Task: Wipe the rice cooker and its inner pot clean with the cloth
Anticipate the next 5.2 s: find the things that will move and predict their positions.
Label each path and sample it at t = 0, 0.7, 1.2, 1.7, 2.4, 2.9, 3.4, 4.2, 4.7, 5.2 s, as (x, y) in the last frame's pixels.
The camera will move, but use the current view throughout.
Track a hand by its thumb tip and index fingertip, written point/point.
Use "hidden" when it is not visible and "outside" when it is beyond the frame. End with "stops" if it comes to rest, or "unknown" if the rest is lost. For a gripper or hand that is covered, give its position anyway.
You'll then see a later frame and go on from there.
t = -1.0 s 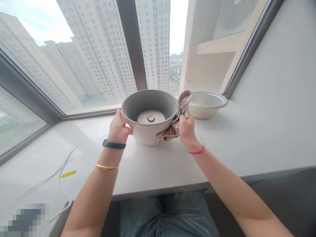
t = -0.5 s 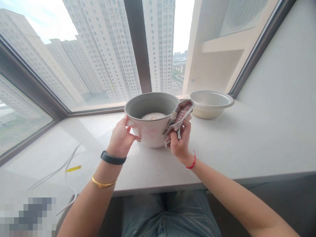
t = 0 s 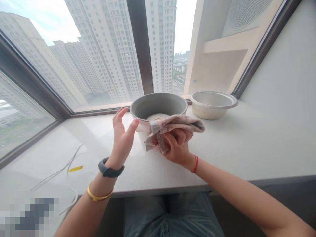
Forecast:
white rice cooker body: (159, 117) (159, 118) (160, 117) (156, 117) (162, 115) (160, 126) (160, 127) (157, 119) stops
pink and grey checked cloth: (171, 128) (183, 125) (192, 122) (172, 128) (150, 135) (192, 106) (188, 109) (216, 123) (232, 131) (232, 131)
metal inner pot: (213, 105) (213, 105) (213, 105) (213, 105) (213, 105) (213, 105) (213, 105) (213, 105) (212, 104) (186, 60)
left hand: (138, 118)/(131, 109) (171, 129)/(155, 124) (161, 128)/(153, 123) (159, 107)/(149, 107) (159, 103)/(153, 100) (154, 124)/(148, 120) (142, 135)/(140, 121) (130, 115)/(131, 102) (131, 115)/(123, 104) (131, 102)/(123, 91)

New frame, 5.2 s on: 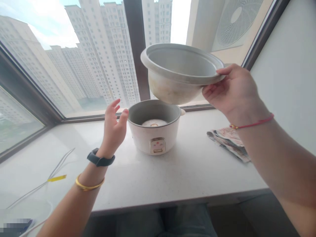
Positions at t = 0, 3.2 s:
metal inner pot: (182, 72) (208, 92)
left hand: (127, 110)/(120, 100) (143, 131)/(143, 131)

